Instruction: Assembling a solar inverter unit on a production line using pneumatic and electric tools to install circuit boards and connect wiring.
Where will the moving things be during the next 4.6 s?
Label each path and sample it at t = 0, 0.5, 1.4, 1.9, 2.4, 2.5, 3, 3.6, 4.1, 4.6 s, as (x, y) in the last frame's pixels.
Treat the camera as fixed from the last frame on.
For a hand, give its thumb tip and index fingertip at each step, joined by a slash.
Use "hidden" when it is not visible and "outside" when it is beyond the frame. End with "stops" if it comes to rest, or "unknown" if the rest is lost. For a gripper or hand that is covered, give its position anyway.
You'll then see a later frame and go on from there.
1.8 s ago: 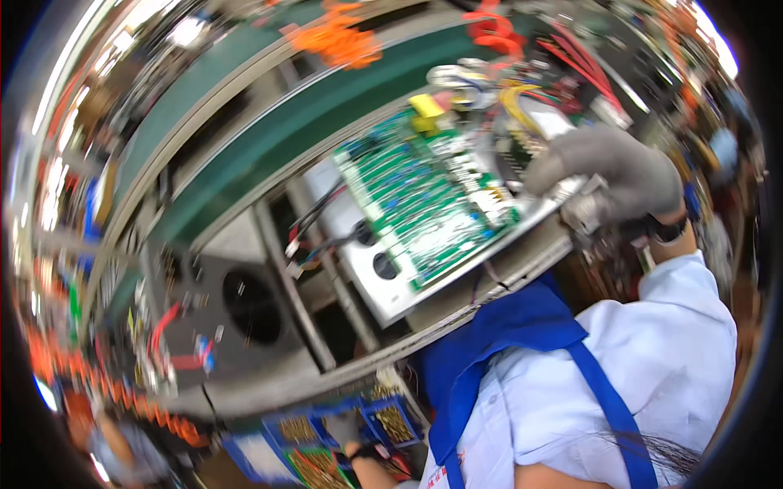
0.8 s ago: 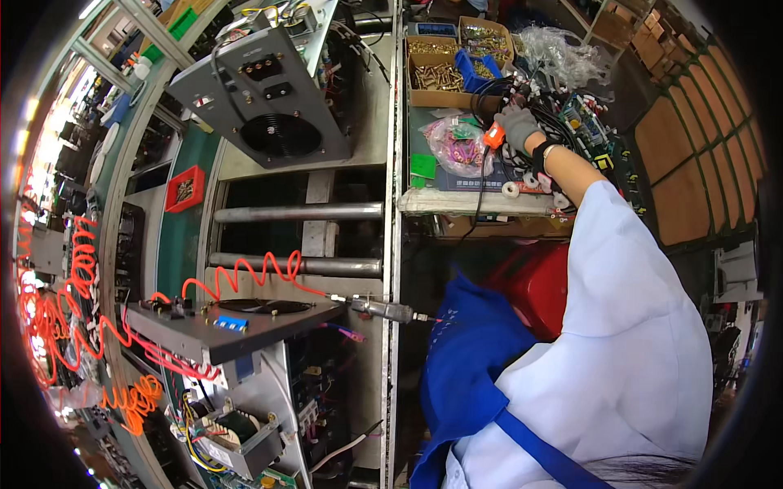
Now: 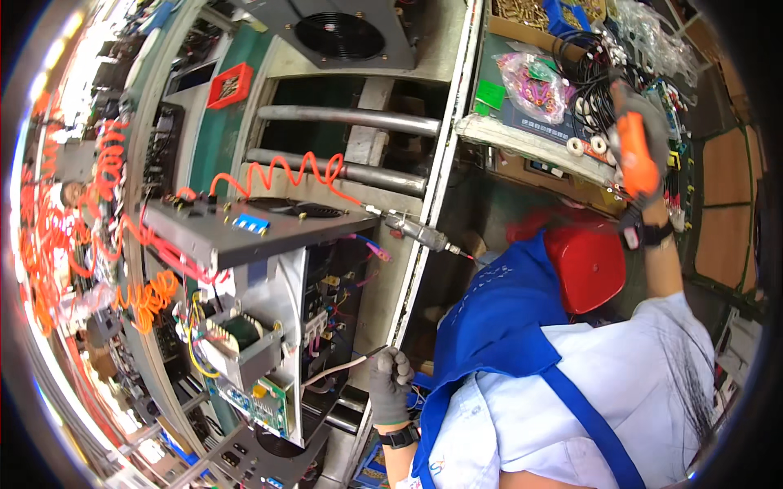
orange and black electric drill: (633, 147) outside outside outside outside outside outside (287, 485) (282, 485) (279, 488)
handful of brass screws: hidden hidden (322, 434) (318, 421) (317, 420) (318, 418) hidden hidden hidden hidden
left hand: (380, 358)/(396, 353) (332, 418)/(335, 396) (297, 434)/(307, 418) (294, 419)/(298, 405) (293, 417)/(299, 408) (295, 415)/(301, 406) (315, 429)/(312, 409) (314, 413)/(311, 389) (314, 410)/(316, 393) (305, 414)/(313, 403)

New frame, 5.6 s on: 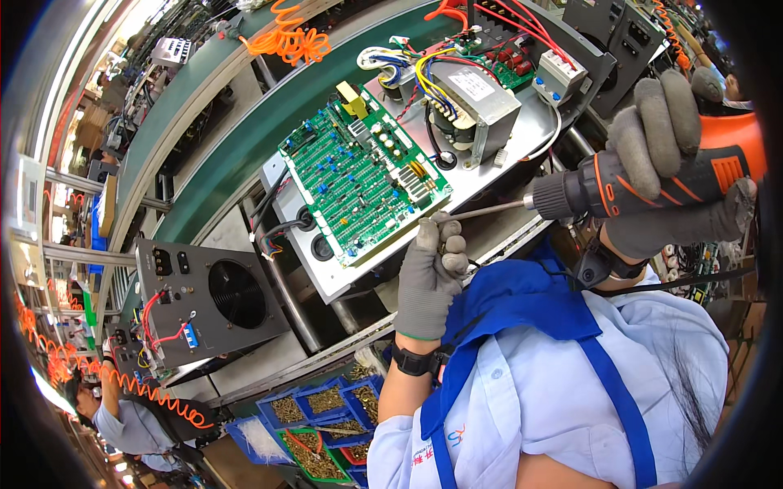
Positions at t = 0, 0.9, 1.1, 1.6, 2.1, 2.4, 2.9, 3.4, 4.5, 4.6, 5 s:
orange and black electric drill: (661, 174) (635, 100) (610, 86) (450, 53) (566, 82) (589, 98) (547, 91) (278, 143) (181, 157) (181, 161) (251, 147)
handful of brass screws: hidden (464, 244) hidden hidden hidden hidden hidden (326, 287) hidden hidden hidden
left hand: (417, 223)/(442, 217) (443, 217)/(474, 212) (450, 243)/(459, 220) (441, 241)/(458, 234) (395, 256)/(413, 247) (394, 254)/(415, 247) (356, 262)/(372, 252) (282, 268)/(330, 261) (285, 281)/(293, 265) (280, 274)/(290, 260) (270, 263)/(290, 258)

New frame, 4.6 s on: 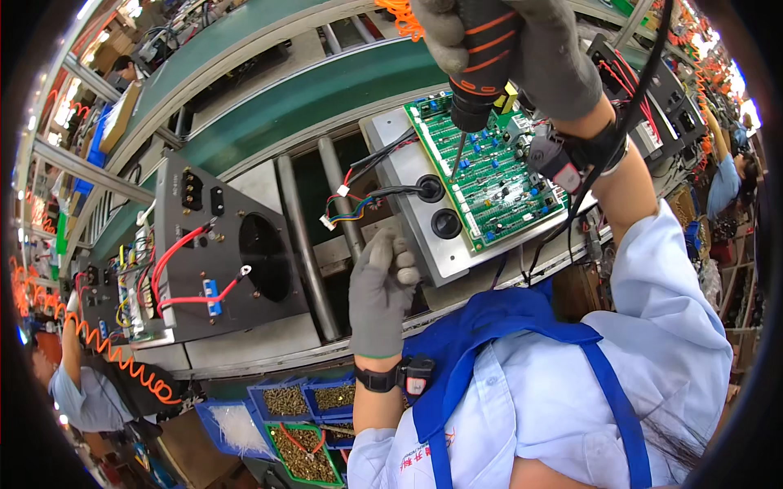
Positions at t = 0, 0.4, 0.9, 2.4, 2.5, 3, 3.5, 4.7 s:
orange and black electric drill: (487, 49) (638, 118) (652, 108) outside outside outside (662, 79) outside
left hand: (380, 243)/(391, 229) (383, 226)/(405, 226) (383, 211)/(402, 204) (361, 253)/(370, 239) (359, 251)/(372, 238) (379, 215)/(390, 203) (385, 193)/(410, 194) (334, 271)/(345, 267)
right hand: outside (722, 98)/(672, 20) (726, 112)/(685, 63) outside outside unknown

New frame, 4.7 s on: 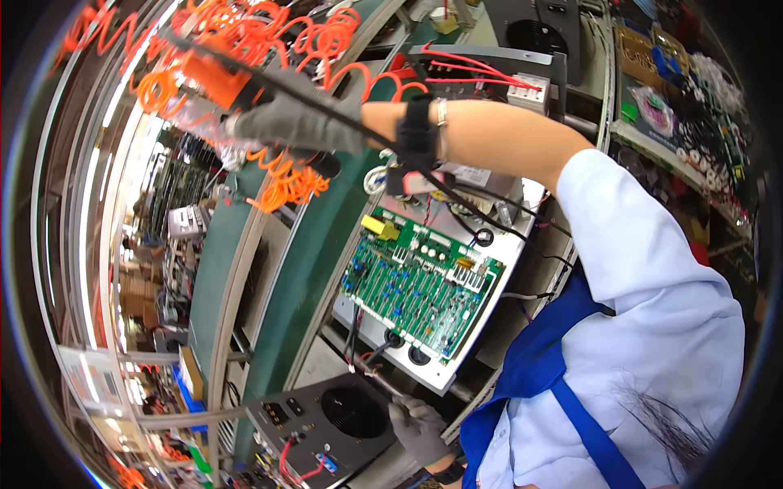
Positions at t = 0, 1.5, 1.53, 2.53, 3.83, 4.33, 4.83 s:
orange and black electric drill: (239, 95) (227, 157) (227, 153) (676, 135) (684, 118) stops
silver pneumatic screwdriver: hidden hidden hidden (587, 187) (587, 187) (582, 177) (572, 170)
left hand: (387, 408)/(393, 401) (412, 401)/(415, 391) (416, 398)/(416, 387) (483, 386)/(470, 386) (448, 449)/(423, 463) (435, 369)/(425, 367) (424, 385)/(413, 379)
right hand: (231, 134)/(243, 122) (222, 192)/(232, 182) (219, 189)/(229, 180) (680, 137)/(677, 125) (609, 206)/(605, 177) (600, 196)/(591, 178) (590, 190)/(577, 170)

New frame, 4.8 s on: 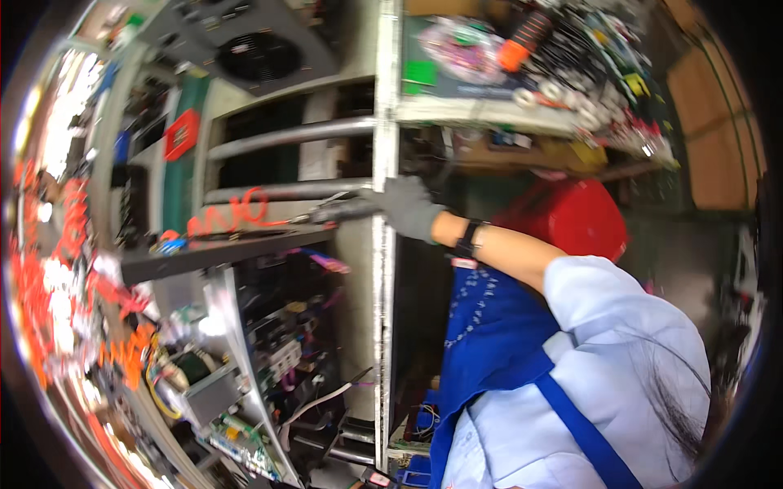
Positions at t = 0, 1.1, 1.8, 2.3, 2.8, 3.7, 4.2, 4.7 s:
silver pneumatic screwdriver: (352, 209) (349, 202) (349, 202) (345, 205) (316, 213) (338, 238) stops
red plastic stool: (569, 222) (547, 257) hidden hidden hidden hidden hidden hidden
left hand: (326, 458)/(314, 457) (320, 460)/(315, 461) (332, 465)/(320, 463) (324, 452)/(307, 457) (414, 403)/(396, 411) (409, 336)/(393, 332) (405, 325)/(391, 320) (404, 332)/(393, 325)
right hand: (393, 213)/(367, 194) (569, 215)/(581, 201) (472, 219)/(478, 231) (315, 242)/(319, 229) (302, 233)/(286, 206) (268, 209)/(272, 222) (261, 207)/(262, 228) (259, 208)/(254, 215)

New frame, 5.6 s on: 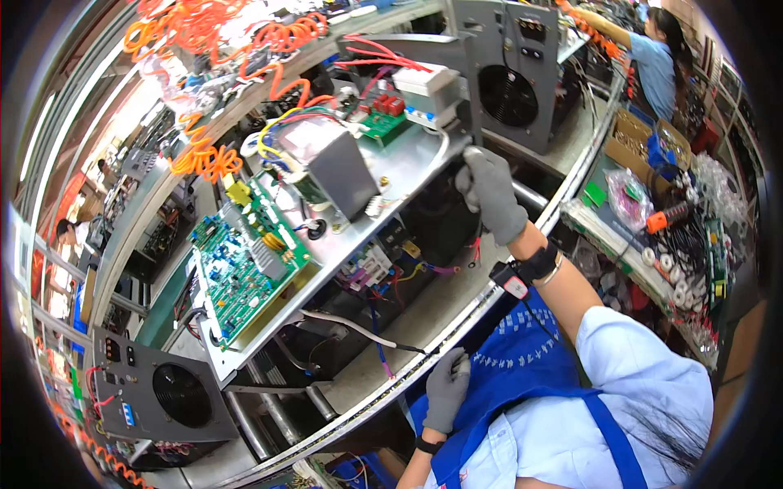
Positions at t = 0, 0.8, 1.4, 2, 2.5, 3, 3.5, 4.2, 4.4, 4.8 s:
white-sleeved cable: (357, 329) (357, 329) (349, 320) (347, 321) (336, 324) (332, 319) (345, 323) stops
left hand: (467, 362)/(461, 350) (457, 366)/(453, 354) (364, 326)/(384, 336) (358, 316)/(365, 315) (353, 337)/(352, 332) (358, 320)/(359, 325) (386, 331)/(390, 332) (386, 365)/(387, 359) stops
right hand: (473, 149)/(462, 170) (471, 176)/(464, 174) (424, 354)/(414, 341) (428, 326)/(410, 314) (390, 405)/(385, 401) (384, 290)/(381, 292) (324, 220)/(304, 207) (324, 213)/(307, 192) (320, 212)/(295, 191) (304, 192)/(296, 172)

